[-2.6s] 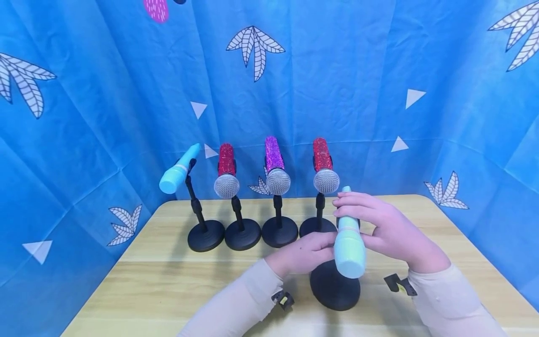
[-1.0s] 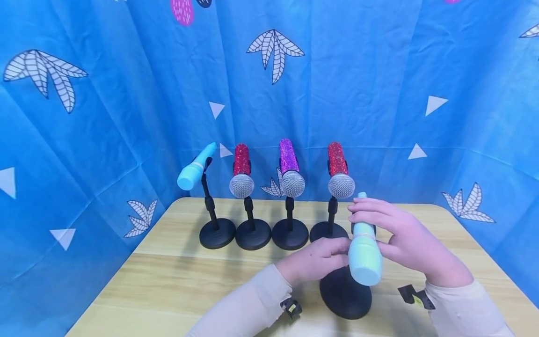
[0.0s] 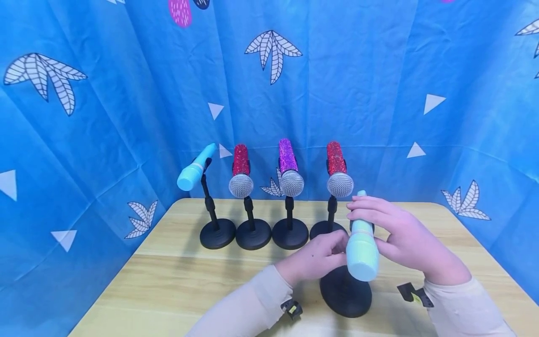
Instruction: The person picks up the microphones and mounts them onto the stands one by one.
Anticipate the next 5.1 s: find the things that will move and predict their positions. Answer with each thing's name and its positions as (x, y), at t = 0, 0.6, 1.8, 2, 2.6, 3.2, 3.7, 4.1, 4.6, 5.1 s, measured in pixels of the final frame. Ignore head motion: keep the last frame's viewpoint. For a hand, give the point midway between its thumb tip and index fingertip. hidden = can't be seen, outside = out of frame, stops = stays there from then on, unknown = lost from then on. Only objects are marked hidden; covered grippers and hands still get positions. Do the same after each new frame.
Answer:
mint green microphone: (362, 240) (364, 231) (370, 227) stops
right hand: (353, 227) (358, 218) (362, 215) stops

